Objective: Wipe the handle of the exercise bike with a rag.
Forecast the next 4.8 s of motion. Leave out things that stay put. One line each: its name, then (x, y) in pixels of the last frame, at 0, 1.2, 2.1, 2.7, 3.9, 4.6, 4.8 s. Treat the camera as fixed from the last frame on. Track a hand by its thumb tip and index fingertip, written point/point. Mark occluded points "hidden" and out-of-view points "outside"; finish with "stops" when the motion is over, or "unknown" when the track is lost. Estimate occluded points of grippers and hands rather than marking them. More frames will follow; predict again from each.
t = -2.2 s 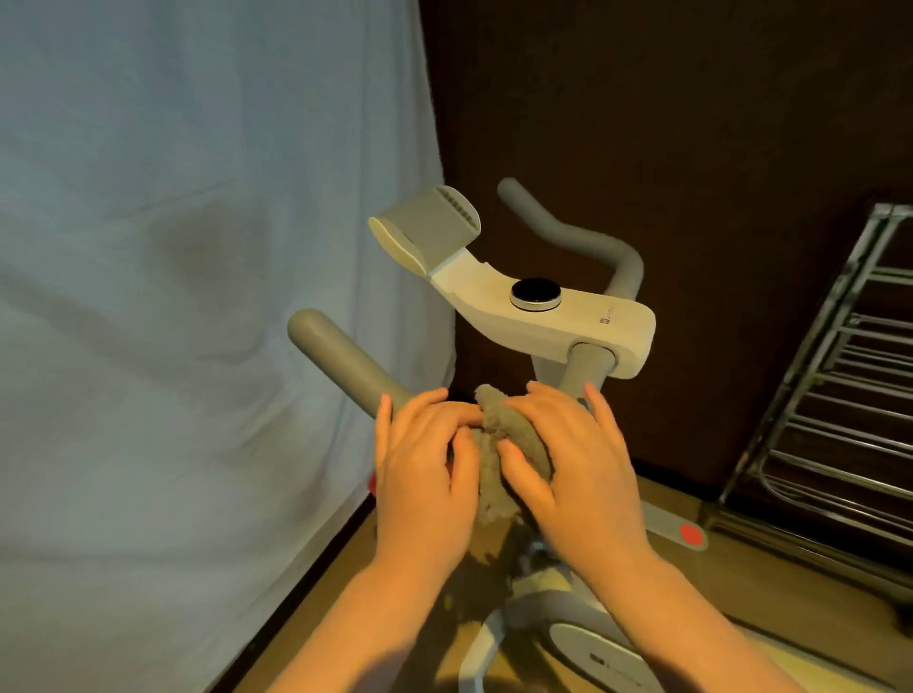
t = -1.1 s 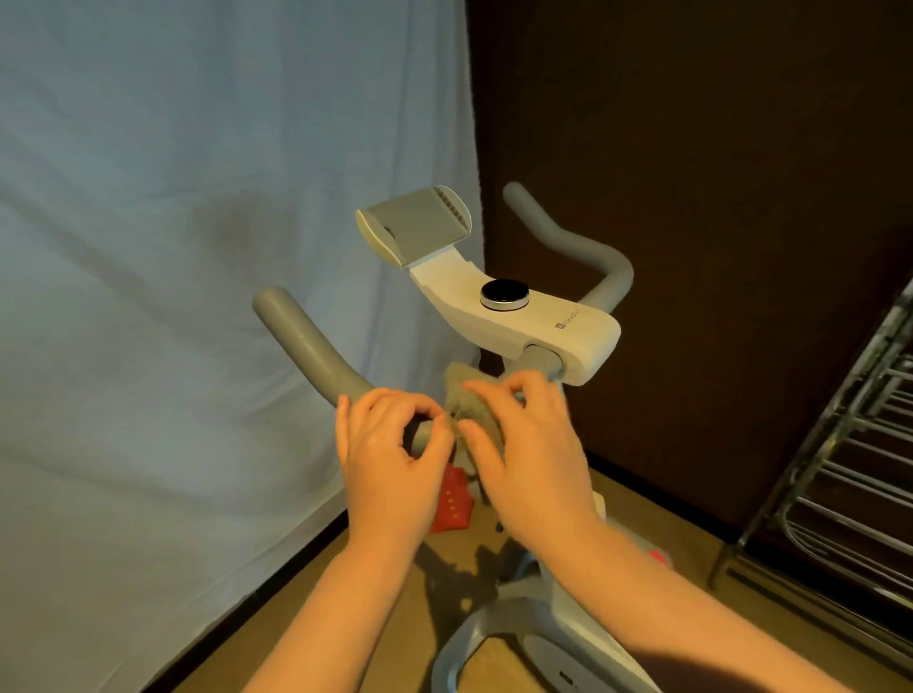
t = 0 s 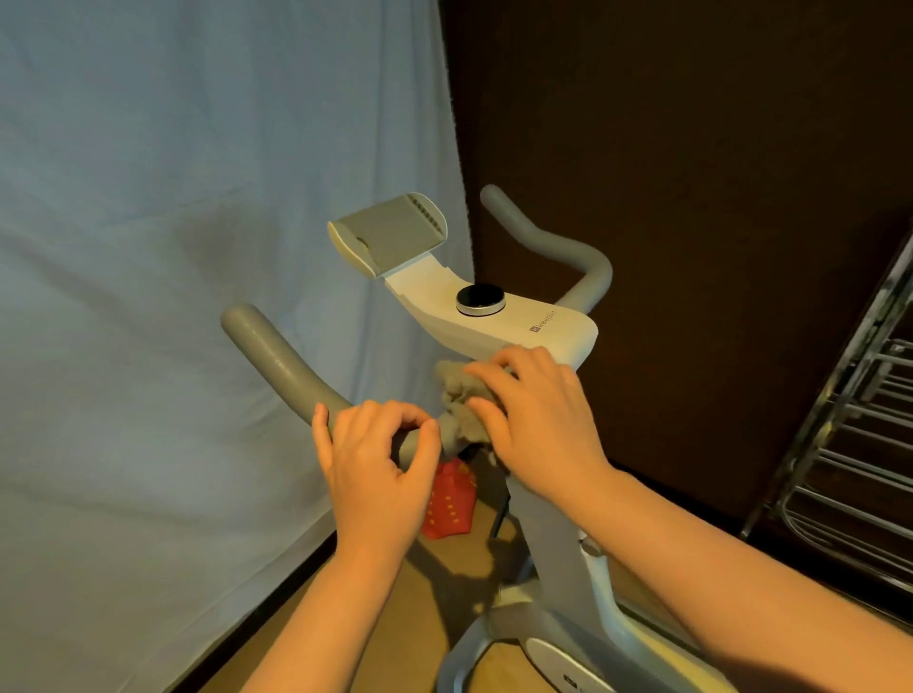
grey-green rag: (468, 397) (477, 395) (472, 420) (457, 427) (383, 439) (448, 399) (488, 368)
left hand: (431, 420)/(432, 434) (429, 421)/(432, 435) (413, 439)/(431, 433) (399, 445)/(427, 430) (315, 421)/(325, 393) (423, 417)/(409, 434) (421, 417)/(408, 437)
right hand: (478, 394)/(474, 366) (481, 393)/(485, 358) (489, 396)/(509, 372) (458, 407)/(472, 376) (378, 438)/(400, 407) (444, 400)/(459, 362) (483, 363)/(500, 336)

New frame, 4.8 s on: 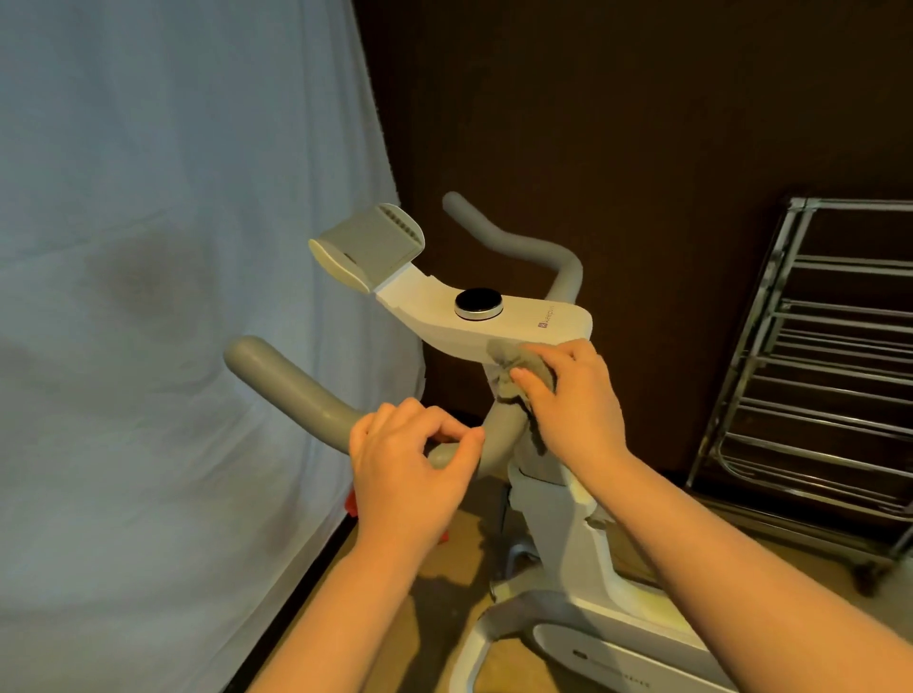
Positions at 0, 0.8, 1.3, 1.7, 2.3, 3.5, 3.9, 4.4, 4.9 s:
grey-green rag: (516, 367) (506, 388) (513, 382) (528, 375) (532, 363) (516, 405) (493, 442) (521, 399) (521, 396)
left hand: (479, 424)/(470, 446) (483, 431)/(471, 446) (482, 432)/(471, 450) (481, 430)/(469, 448) (480, 430)/(467, 449) (474, 446)/(475, 446) (470, 440)/(468, 449) (455, 440)/(459, 451) (462, 444)/(464, 454)
right hand: (514, 362)/(520, 335) (506, 375)/(512, 352) (508, 382)/(518, 351) (528, 377)/(534, 350) (535, 361)/(541, 336) (511, 407)/(512, 373) (480, 453)/(476, 412) (517, 394)/(515, 362) (519, 390)/(519, 358)

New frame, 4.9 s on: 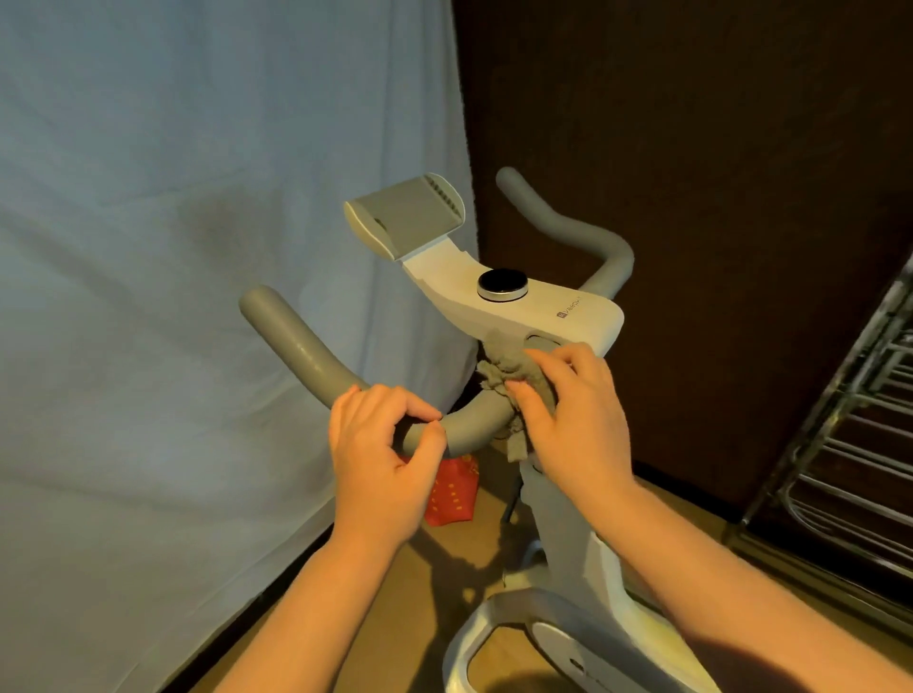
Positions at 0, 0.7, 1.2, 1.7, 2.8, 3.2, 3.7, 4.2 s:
grey-green rag: (516, 384) (550, 355) (501, 387) (407, 410) (388, 415) (320, 371) (315, 365) (258, 313)
left hand: (433, 420)/(435, 430) (432, 413)/(428, 430) (432, 414)/(429, 431) (367, 418)/(375, 385) (363, 422)/(361, 382) (312, 406)/(304, 352) (268, 375)/(276, 334) (239, 340)/(247, 308)
right hand: (513, 378)/(523, 346) (552, 363)/(557, 346) (489, 379)/(509, 356) (400, 411)/(404, 387) (391, 431)/(382, 410) (332, 412)/(338, 403) (304, 388)/(322, 376) (262, 319)/(252, 270)

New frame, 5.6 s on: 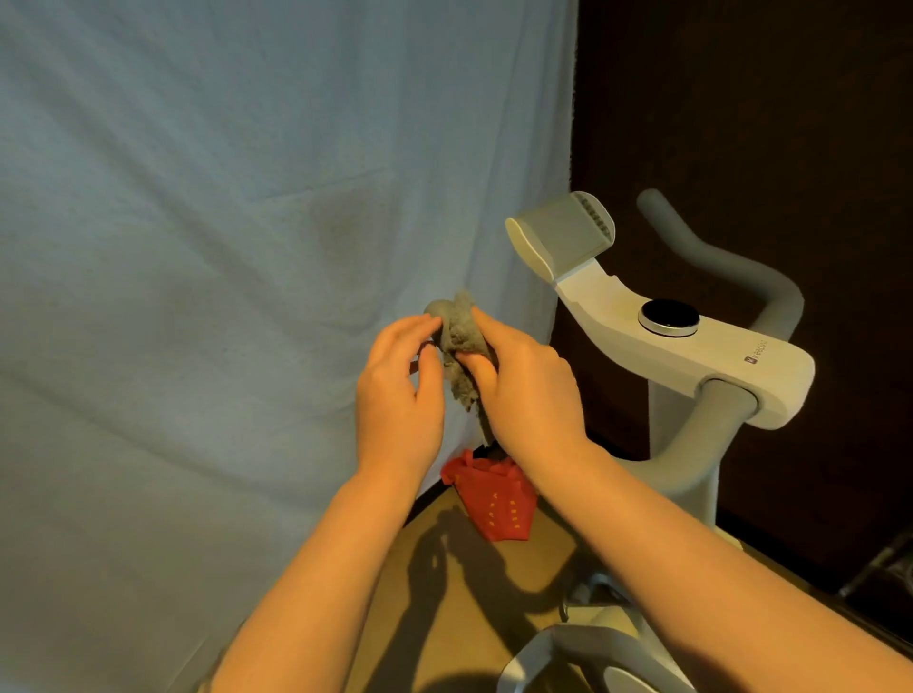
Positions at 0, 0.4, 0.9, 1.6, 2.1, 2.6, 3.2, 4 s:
grey-green rag: (465, 346) (502, 398) (638, 457) (702, 435) (771, 385) (755, 373) (738, 366) (793, 363)
left hand: (424, 344)/(438, 314) (466, 384)/(485, 389) (592, 435)/(607, 445) (690, 450)/(707, 458) (750, 389)/(762, 374) (739, 386)/(744, 368) (737, 379)/(726, 332) (764, 345)/(760, 337)
right hand: (462, 343)/(462, 305) (509, 406)/(498, 353) (654, 456)/(647, 423) (700, 421)/(711, 383) (769, 384)/(779, 349) (754, 375)/(756, 352) (740, 359)/(731, 333) (800, 349)/(790, 329)

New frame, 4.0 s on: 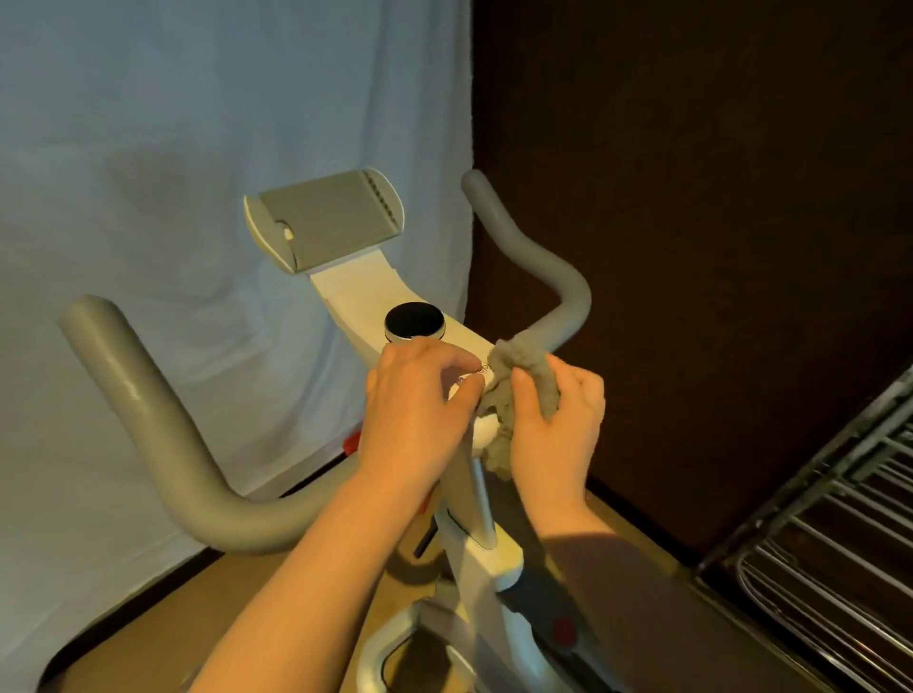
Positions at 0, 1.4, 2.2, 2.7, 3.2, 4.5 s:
grey-green rag: (518, 386) (526, 342) (556, 345) (537, 326) (485, 347) (401, 324)
left hand: (477, 366)/(481, 356) (486, 339)/(493, 343) (504, 338)/(521, 340) (502, 325)/(511, 332) (442, 304)/(477, 292) (398, 351)/(388, 314)
right hand: (521, 371)/(526, 347) (521, 321)/(519, 298) (549, 342)/(561, 327) (521, 312)/(528, 299) (473, 363)/(474, 343) (389, 334)/(373, 316)

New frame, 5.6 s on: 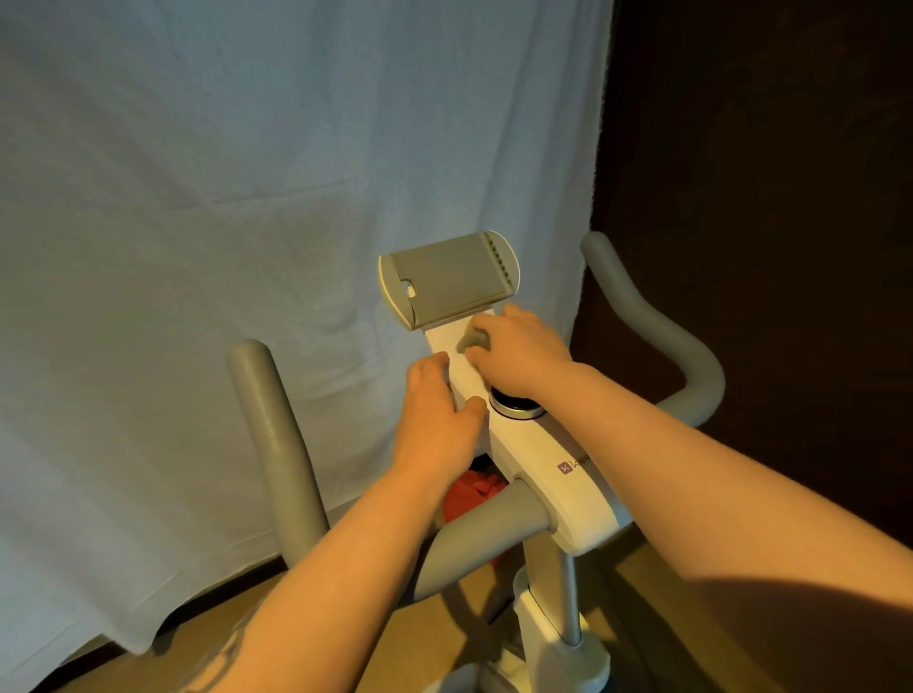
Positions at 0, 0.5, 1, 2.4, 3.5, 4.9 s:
grey-green rag: (475, 339) (499, 334) (547, 366) (600, 442) (704, 411) (691, 435)
left hand: (474, 394)/(451, 350) (475, 394)/(457, 354) (477, 395)/(461, 353) (562, 426)/(576, 400) (671, 406)/(681, 393) (666, 395)/(668, 402)
right hand: (470, 343)/(464, 339) (501, 336)/(497, 329) (551, 364)/(559, 358) (592, 443)/(584, 416) (734, 391)/(744, 386) (704, 425)/(721, 416)

